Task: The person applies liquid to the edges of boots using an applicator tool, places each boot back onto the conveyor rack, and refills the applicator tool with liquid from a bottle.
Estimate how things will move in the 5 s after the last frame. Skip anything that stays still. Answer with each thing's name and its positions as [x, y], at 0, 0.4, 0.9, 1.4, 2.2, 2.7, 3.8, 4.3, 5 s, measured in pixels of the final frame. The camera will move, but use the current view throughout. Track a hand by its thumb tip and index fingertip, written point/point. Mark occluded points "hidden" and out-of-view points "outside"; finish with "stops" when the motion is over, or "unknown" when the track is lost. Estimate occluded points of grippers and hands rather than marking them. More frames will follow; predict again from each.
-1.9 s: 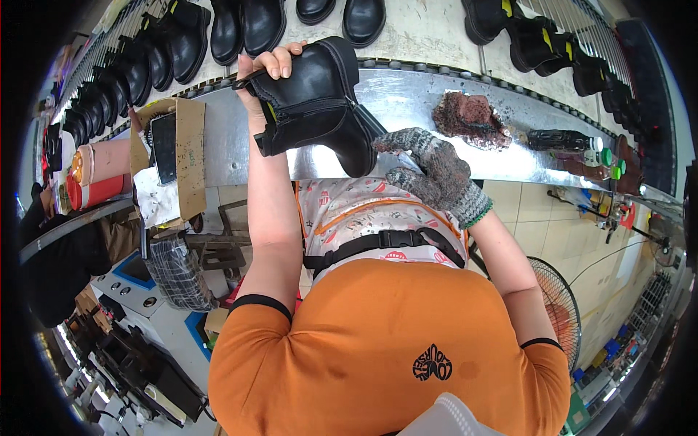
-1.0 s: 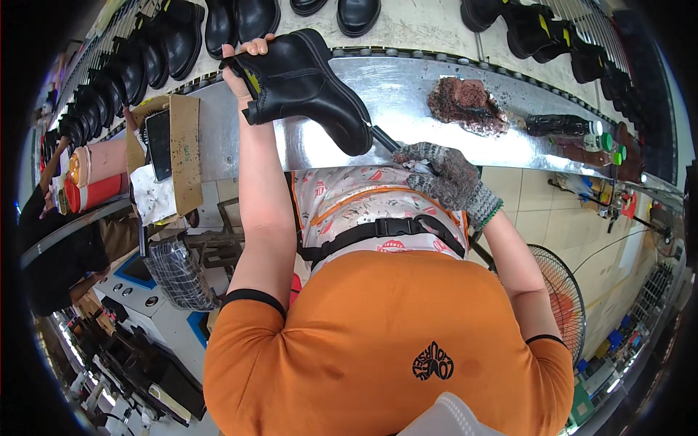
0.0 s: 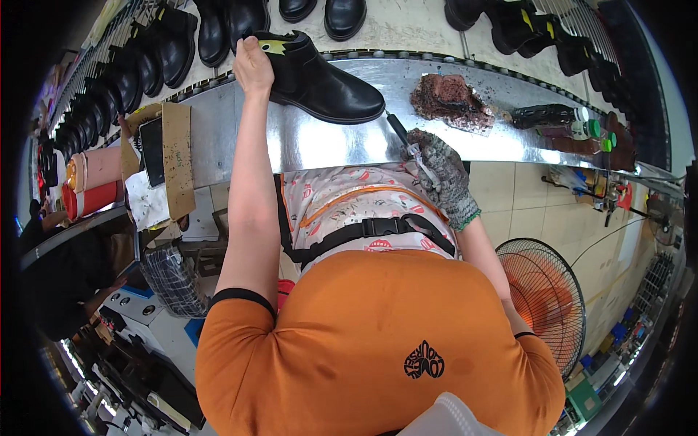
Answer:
black ankle boot: [316, 83] [314, 93] [340, 113] [358, 117] [365, 110] [362, 106] [382, 102] [377, 102] outside
syringe-like applicator with black tip: [410, 145] [413, 136] [412, 131] [415, 142] [436, 177] [449, 183] [460, 151] [451, 144] [439, 135]
left hand: [251, 34]/[255, 41] [264, 63]/[239, 68] [314, 134]/[278, 117] [355, 159]/[325, 138] [362, 135]/[343, 126] [343, 123]/[350, 124] [341, 153]/[332, 114] [340, 156]/[328, 117] outside
right hand: [412, 162]/[411, 142] [418, 148]/[413, 130] [420, 152]/[412, 130] [425, 164]/[418, 142] [449, 213]/[444, 187] [461, 212]/[457, 190] [440, 165]/[446, 153] [430, 155]/[434, 150] [425, 144]/[429, 134]

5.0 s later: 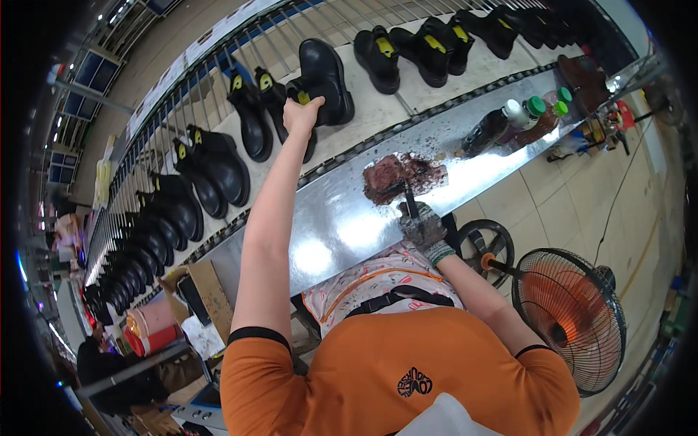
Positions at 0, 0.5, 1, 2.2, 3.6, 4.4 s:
black ankle boot: [323, 85] [345, 93] stops
black ankle boot: [279, 109] [293, 123] [284, 135] [310, 240] [295, 272] [276, 262]
syringe-like applicator with black tip: [411, 204] [403, 211] [403, 210] [421, 210] [360, 244] [338, 244]
left hand: [321, 100]/[299, 100] [292, 102]/[262, 113] [291, 129]/[270, 127] [259, 170]/[298, 189] [270, 291]/[297, 277] [226, 267]/[267, 263]
right hand: [402, 219]/[403, 207] [395, 226]/[399, 205] [396, 222]/[399, 208] [422, 226]/[428, 199] [393, 276]/[362, 252] [359, 269]/[345, 243]

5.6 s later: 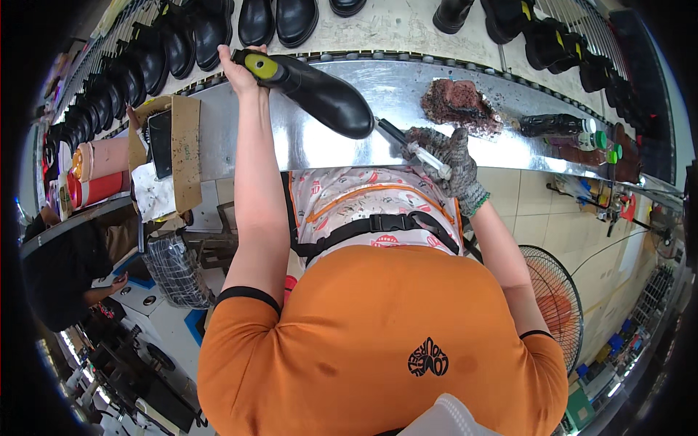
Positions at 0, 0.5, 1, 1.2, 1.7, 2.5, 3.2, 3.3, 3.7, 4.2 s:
black ankle boot: [314, 94] [316, 89] [336, 112] [340, 115] [349, 124] [355, 121] [356, 112] [355, 111] [353, 101] outside
syringe-like applicator with black tip: [412, 147] [423, 147] [425, 130] [421, 128] [406, 146] [426, 171] [440, 194] [440, 193] [469, 193] [461, 157]
left hand: [216, 49]/[254, 49] [249, 47]/[251, 46] [315, 113]/[268, 109] [320, 130]/[275, 122] [335, 163]/[309, 141] [352, 166]/[321, 142] [350, 138]/[328, 133] [348, 136]/[328, 133] [337, 122]/[329, 121] [403, 0]/outside
right hand: [464, 123]/[410, 132] [485, 134]/[427, 133] [478, 123]/[430, 118] [426, 133]/[425, 117] [411, 156]/[402, 132] [475, 143]/[428, 153] [448, 218]/[443, 190] [450, 217]/[444, 191] [512, 208]/[478, 177] [448, 167]/[454, 153]

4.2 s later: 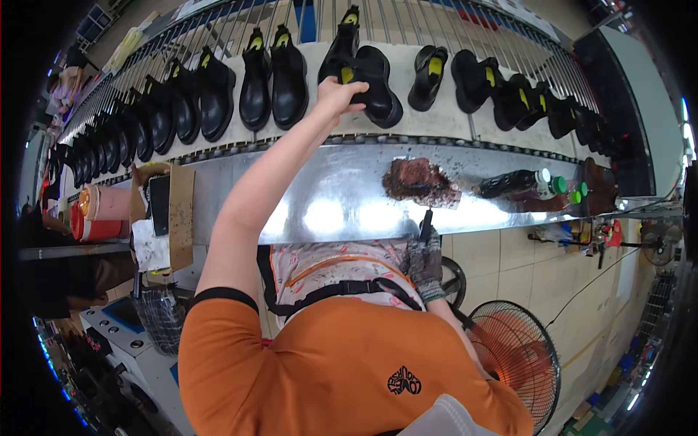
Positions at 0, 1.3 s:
black ankle boot: [372, 84] [388, 73]
black ankle boot: [340, 49] [336, 84]
left hand: [366, 87]/[350, 82] [338, 108]/[317, 96]

